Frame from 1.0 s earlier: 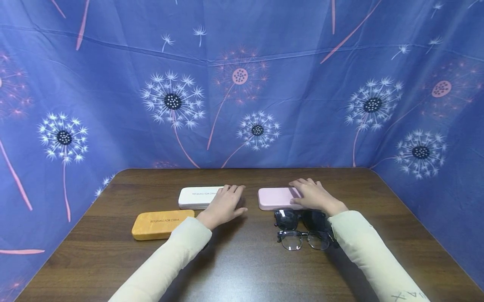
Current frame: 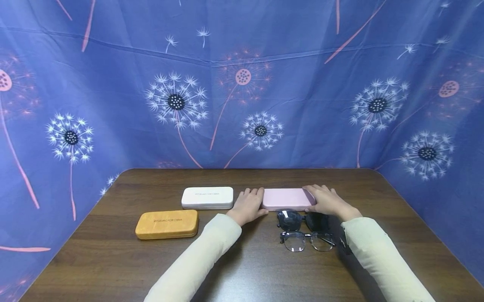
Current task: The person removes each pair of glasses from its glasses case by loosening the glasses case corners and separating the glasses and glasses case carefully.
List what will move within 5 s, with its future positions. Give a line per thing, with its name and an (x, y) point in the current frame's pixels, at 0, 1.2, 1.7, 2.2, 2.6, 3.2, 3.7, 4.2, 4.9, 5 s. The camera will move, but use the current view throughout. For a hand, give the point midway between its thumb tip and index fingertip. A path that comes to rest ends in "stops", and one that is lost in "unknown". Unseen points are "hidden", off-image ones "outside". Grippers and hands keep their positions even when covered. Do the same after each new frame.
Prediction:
pink glasses case: (288, 199) (287, 197) (281, 195) (270, 202) (258, 211) (247, 225) (244, 230) stops
left hand: (270, 202) (270, 198) (263, 196) (250, 204) (239, 213) (227, 227) (224, 231) stops
right hand: (310, 200) (309, 197) (304, 196) (293, 203) (283, 213) (272, 228) (268, 232) stops

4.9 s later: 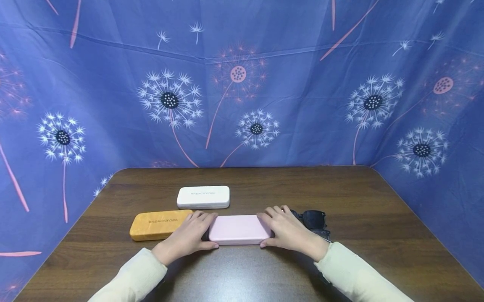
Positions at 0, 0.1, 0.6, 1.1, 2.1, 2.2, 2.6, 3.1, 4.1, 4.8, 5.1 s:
right hand: (263, 233) (263, 233) (263, 233) (263, 231) (263, 223) (263, 222) (263, 217) (265, 208) (263, 202) (248, 226) (246, 230)

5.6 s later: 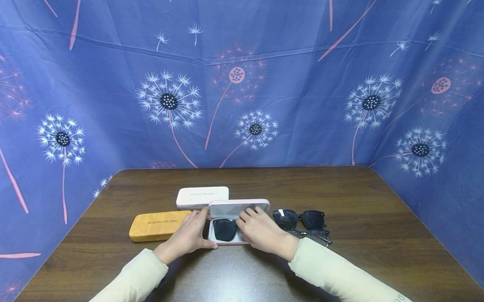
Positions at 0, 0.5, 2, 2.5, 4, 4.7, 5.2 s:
black square sunglasses: (238, 229) (238, 229) (244, 225) (250, 231) (251, 260) stops
right hand: (245, 231) (243, 230) (249, 224) (256, 230) (257, 258) (256, 258) (258, 233)

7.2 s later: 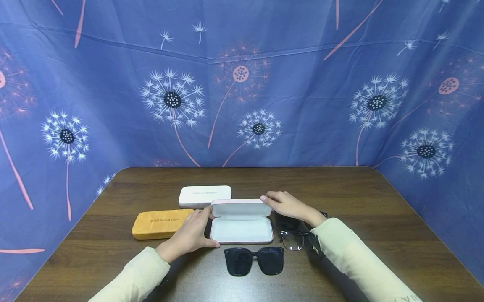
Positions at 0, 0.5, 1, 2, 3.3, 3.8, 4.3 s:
right hand: (267, 203) (266, 204) (265, 205) (264, 214) (265, 235) (263, 237) (263, 232)

